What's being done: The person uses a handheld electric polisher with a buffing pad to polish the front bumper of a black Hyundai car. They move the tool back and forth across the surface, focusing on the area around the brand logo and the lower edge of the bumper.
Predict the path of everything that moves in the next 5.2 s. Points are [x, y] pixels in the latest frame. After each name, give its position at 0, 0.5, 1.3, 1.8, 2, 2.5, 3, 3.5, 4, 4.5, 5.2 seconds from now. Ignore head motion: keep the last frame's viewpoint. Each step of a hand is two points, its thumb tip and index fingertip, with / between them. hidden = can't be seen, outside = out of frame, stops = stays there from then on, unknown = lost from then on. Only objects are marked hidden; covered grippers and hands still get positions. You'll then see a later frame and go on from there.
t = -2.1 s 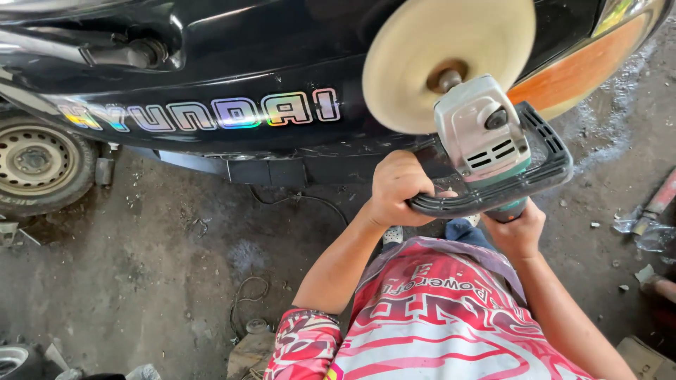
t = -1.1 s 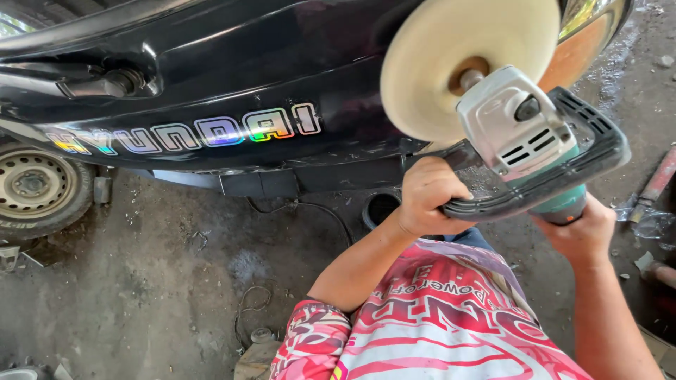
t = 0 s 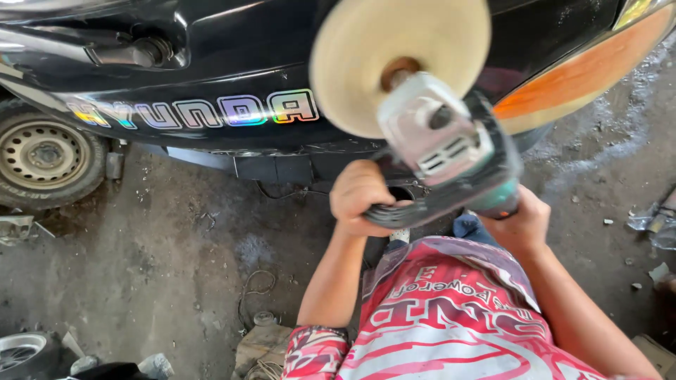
teal and silver electric polisher with buffing pad: [435, 135] [357, 117] [323, 135] [402, 111] [448, 115] [401, 141] [394, 133] [349, 143] [369, 136] [352, 132] [389, 127]
left hand: [412, 198]/[389, 197] [351, 184]/[333, 183] [319, 187]/[296, 193] [395, 139]/[371, 153] [459, 150]/[440, 150] [353, 233]/[306, 176] [340, 213]/[321, 188] [325, 218]/[311, 202] [333, 204]/[318, 196] [318, 212]/[302, 195] [338, 203]/[320, 177]
right hand: [477, 205]/[494, 188] [446, 187]/[463, 159] [378, 195]/[389, 171] [353, 151]/[378, 116] [409, 141]/[417, 109] [367, 200]/[385, 144] [356, 190]/[384, 145] [344, 205]/[352, 148] [352, 197]/[363, 145] [339, 195]/[352, 138] [361, 185]/[383, 132]

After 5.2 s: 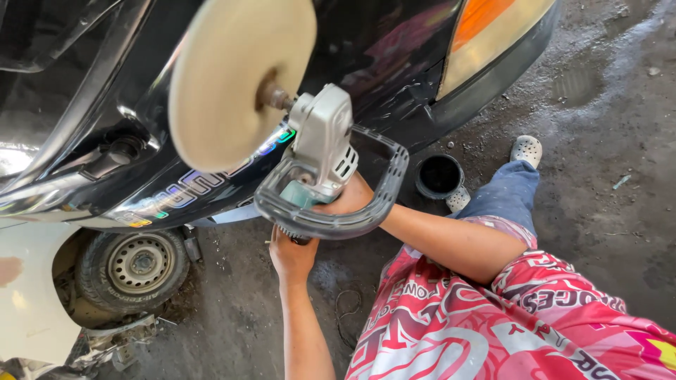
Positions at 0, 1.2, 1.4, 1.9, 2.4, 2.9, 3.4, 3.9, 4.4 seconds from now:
teal and silver electric polisher with buffing pad: [322, 146] [307, 155] [306, 158] [308, 162] [297, 195] [277, 224] [278, 206] [286, 192] [323, 140]
left hand: [320, 225]/[293, 212] [317, 227]/[302, 220] [319, 228]/[302, 220] [333, 229]/[321, 217] [317, 259]/[307, 203] [301, 269]/[305, 208] [312, 260]/[331, 192] [325, 245]/[335, 185] [343, 192]/[308, 147]
right hand: [313, 209]/[310, 157] [304, 219]/[294, 169] [304, 221]/[296, 169] [311, 222]/[301, 175] [327, 245]/[310, 188] [360, 259]/[344, 215] [373, 272]/[372, 233] [377, 266]/[373, 206] [340, 199]/[342, 131]

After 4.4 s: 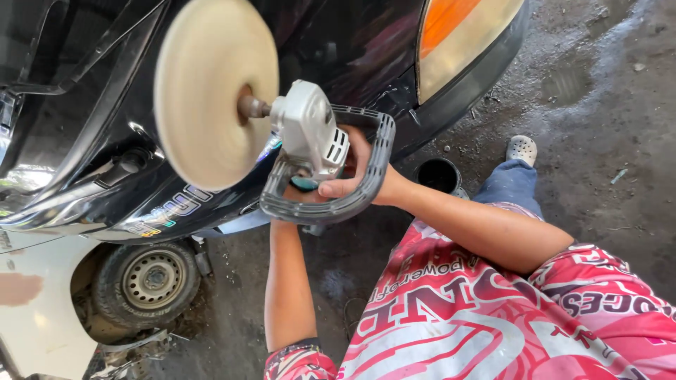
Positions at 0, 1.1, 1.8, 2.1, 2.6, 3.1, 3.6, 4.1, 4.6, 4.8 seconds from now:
teal and silver electric polisher with buffing pad: [308, 135] [335, 83] [338, 84] [352, 74] [369, 55] [343, 68] [363, 46] [358, 57] [355, 34] [352, 23]
left hand: [332, 187]/[295, 144] [338, 148]/[305, 88] [344, 141]/[304, 83] [358, 131]/[314, 75] [379, 118]/[333, 57] [359, 133]/[320, 80] [377, 114]/[334, 51] [373, 125]/[332, 69] [387, 109]/[357, 72] [395, 99]/[374, 66]
right hand: [326, 192]/[327, 125] [342, 131]/[348, 76] [339, 108]/[346, 68] [355, 96]/[357, 59] [368, 78]/[372, 43] [357, 118]/[355, 64] [359, 90]/[369, 33] [363, 110]/[366, 45] [349, 89]/[358, 10] [340, 74]/outside

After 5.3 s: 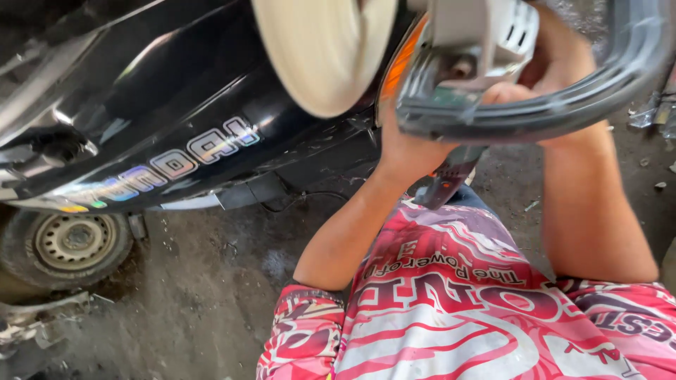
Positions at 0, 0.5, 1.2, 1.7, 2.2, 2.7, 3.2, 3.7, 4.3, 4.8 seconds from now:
teal and silver electric polisher with buffing pad: [475, 44] [487, 53] [463, 53] [343, 115] [365, 114] [456, 129] [542, 59] [596, 40] [415, 173] [480, 148]
left hand: [474, 127]/[451, 87] [502, 122]/[465, 74] [463, 134]/[424, 59] [352, 175]/[325, 116] [376, 175]/[352, 120] [488, 169]/[497, 149] [547, 156]/[568, 105] [619, 148]/[622, 105] [478, 207]/[487, 166] [480, 214]/[480, 174]
right hand: [472, 122]/[463, 40] [502, 111]/[496, 28] [470, 113]/[466, 39] [355, 175]/[362, 107] [372, 178]/[379, 104] [472, 208]/[511, 127] [564, 247]/[580, 214] [651, 261]/[663, 227] [488, 238]/[493, 215] [485, 231]/[488, 220]

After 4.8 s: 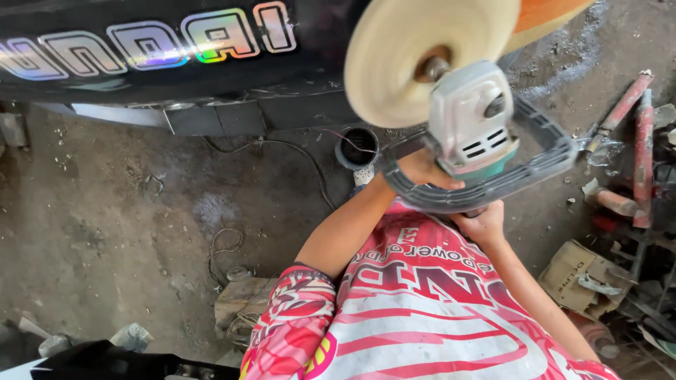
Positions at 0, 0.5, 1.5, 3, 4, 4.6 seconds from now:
teal and silver electric polisher with buffing pad: [472, 125] [462, 118] [413, 141] [450, 156] [632, 76] [669, 45]
left hand: [456, 189]/[466, 150] [449, 186]/[457, 138] [332, 153]/[373, 146] [410, 166]/[417, 161] [541, 125]/[553, 127] [556, 108]/[571, 108]
right hand: [447, 208]/[452, 198] [416, 203]/[418, 184] [411, 199]/[418, 175] [464, 195]/[470, 178] [654, 206]/outside outside

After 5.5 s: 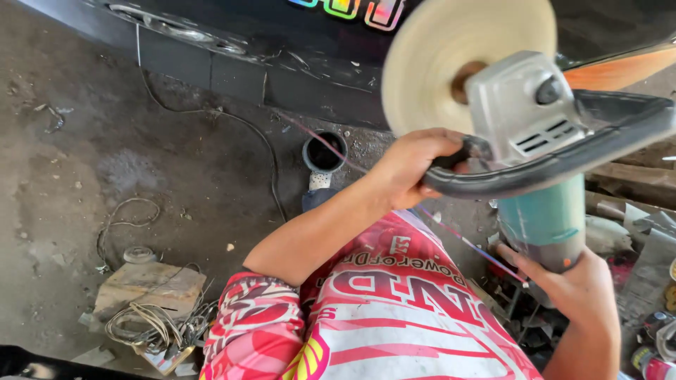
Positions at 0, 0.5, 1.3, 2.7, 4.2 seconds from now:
teal and silver electric polisher with buffing pad: [528, 118] [578, 95] [558, 100] [452, 137] [356, 133]
left hand: [456, 142]/[471, 146] [498, 121]/[513, 134] [478, 129]/[493, 138] [397, 147]/[411, 142] [324, 137]/[331, 136]
right hand: [518, 261]/[535, 252] [552, 267]/[567, 255] [552, 276]/[572, 253] [441, 208]/[446, 189] [410, 166]/[420, 151]

